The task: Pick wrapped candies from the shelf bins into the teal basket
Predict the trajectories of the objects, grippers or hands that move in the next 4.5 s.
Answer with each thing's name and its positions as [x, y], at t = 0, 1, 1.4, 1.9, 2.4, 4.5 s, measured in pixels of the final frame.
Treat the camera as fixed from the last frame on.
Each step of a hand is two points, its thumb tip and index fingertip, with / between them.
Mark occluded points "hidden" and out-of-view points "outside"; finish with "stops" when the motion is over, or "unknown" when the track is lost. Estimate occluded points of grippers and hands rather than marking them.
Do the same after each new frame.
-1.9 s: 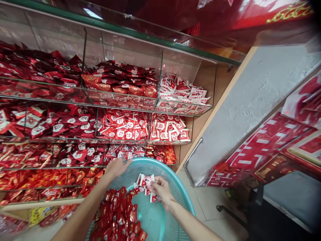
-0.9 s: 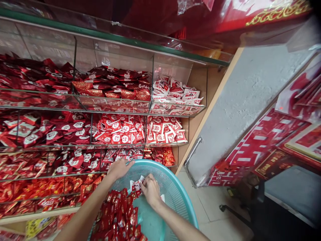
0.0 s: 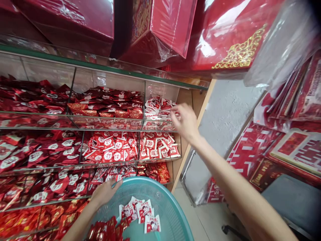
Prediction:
teal plastic basket: [139, 221] [138, 215] [135, 232] [139, 239] [138, 238] [137, 215]
white and red candy packet: hidden [164, 100] [168, 105] [141, 198] [136, 199] hidden
left hand: [122, 180]/[118, 186] [119, 181]/[114, 185] [119, 180]/[114, 185] [123, 181]/[118, 185] [121, 181]/[115, 184] [112, 184]/[108, 189]
right hand: [172, 113]/[170, 113] [166, 102]/[164, 97] [172, 110]/[167, 103] [138, 200]/[137, 191] [137, 202]/[135, 196] [171, 87]/[171, 90]

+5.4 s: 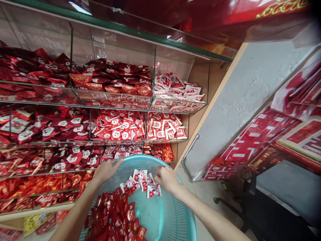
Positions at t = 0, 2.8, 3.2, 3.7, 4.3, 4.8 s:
teal plastic basket: [139, 206] hidden [139, 184] [139, 186] [139, 204] [139, 209]
white and red candy packet: hidden hidden [160, 79] [159, 78] [171, 119] [148, 173]

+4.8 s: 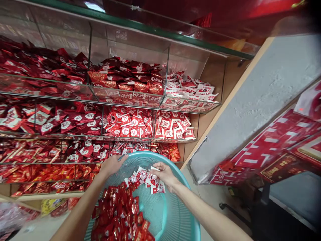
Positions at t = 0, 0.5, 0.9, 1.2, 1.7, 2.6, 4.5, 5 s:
teal plastic basket: [144, 204] [149, 201] [151, 187] [152, 178] [148, 176] [144, 187] hidden hidden
right hand: [150, 170]/[154, 168] [155, 167]/[157, 166] [162, 161]/[161, 158] [188, 96]/[183, 96] [175, 72]/[171, 73] [201, 69]/[196, 71] [183, 71]/[180, 69] [179, 70]/[177, 71]

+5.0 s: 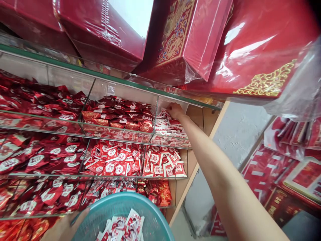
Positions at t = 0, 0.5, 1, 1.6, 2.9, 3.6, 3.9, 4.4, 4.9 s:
teal plastic basket: hidden [122, 226] [124, 226] outside outside [126, 234] [129, 232] [128, 230] outside
white and red candy packet: hidden [168, 108] [168, 107] [170, 118] [139, 216] hidden hidden hidden hidden
white and red candy packet: hidden hidden hidden hidden hidden hidden hidden [177, 118] [168, 149]
right hand: [168, 110]/[167, 110] [169, 107]/[168, 108] [172, 107]/[169, 104] [180, 116]/[180, 116] [137, 215]/[140, 217] [117, 207]/[116, 201] [181, 128]/[172, 124] [176, 122]/[172, 120] [175, 154]/[167, 146]

